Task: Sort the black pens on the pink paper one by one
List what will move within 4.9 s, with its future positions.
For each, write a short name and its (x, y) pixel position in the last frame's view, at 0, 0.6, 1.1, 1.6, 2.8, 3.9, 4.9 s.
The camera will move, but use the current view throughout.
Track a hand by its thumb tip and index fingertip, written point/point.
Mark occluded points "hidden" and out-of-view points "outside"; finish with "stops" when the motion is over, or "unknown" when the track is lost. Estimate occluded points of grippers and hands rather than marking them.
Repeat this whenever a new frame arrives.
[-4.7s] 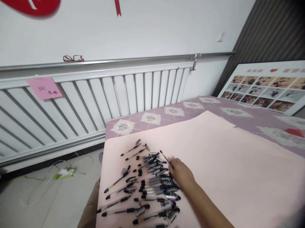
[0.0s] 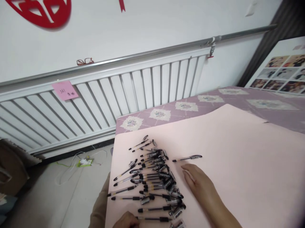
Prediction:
right hand: (185, 172)/(181, 168) (178, 184)/(175, 181) (180, 186)/(176, 182) stops

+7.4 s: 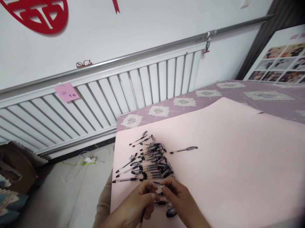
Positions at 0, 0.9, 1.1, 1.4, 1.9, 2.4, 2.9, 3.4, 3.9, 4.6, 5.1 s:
black gel pen with clear barrel: (144, 206) (152, 203) (152, 202) (151, 201) (149, 199) (149, 198) (149, 198) (149, 197) (149, 196) (149, 197) (151, 193)
left hand: (155, 198)/(156, 190) (160, 208)/(166, 209) (157, 209)/(163, 203) (154, 204)/(160, 202) (154, 201)/(156, 199) (155, 199)/(158, 200) (155, 198)/(158, 197) (154, 197)/(157, 197) (155, 197)/(157, 197) (154, 198)/(157, 199) (146, 194)/(149, 196)
right hand: (162, 187)/(160, 188) (161, 196)/(159, 197) (161, 195)/(159, 196) (161, 196)/(158, 197) (161, 197)/(156, 197) (159, 195)/(161, 201) (160, 195)/(161, 195) (160, 193)/(162, 198) (160, 191)/(163, 198) (157, 193)/(161, 202) (162, 188)/(169, 201)

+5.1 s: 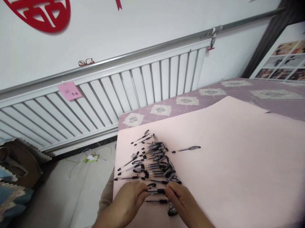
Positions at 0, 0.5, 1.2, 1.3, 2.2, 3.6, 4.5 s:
black gel pen with clear barrel: (152, 192) (146, 203) (122, 194) (122, 194) (123, 196) (127, 209) (137, 202)
clear and black pen cap: (152, 186) (152, 186) (152, 186) (152, 186) (144, 182) (146, 206) (152, 202)
left hand: (148, 192)/(150, 194) (145, 207)/(152, 203) (122, 197)/(127, 193) (122, 198)/(127, 194) (122, 199)/(127, 197) (127, 214)/(137, 198) (128, 205)/(134, 200)
right hand: (164, 187)/(171, 200) (151, 199)/(157, 209) (150, 180)/(147, 182) (149, 181)/(146, 182) (142, 186)/(137, 182) (140, 209)/(136, 205) (144, 205)/(144, 201)

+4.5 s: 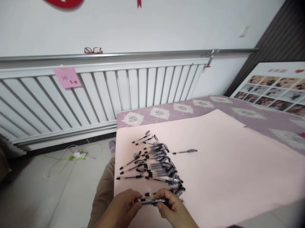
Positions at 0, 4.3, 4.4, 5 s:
black gel pen with clear barrel: (148, 201) (186, 154) stops
left hand: (139, 204)/(143, 199) (143, 194)/(146, 195) (143, 194)/(147, 195) (143, 200)/(147, 201)
right hand: (157, 203)/(155, 200) (195, 173)/(193, 170) (193, 181)/(190, 179) (187, 209)/(183, 208)

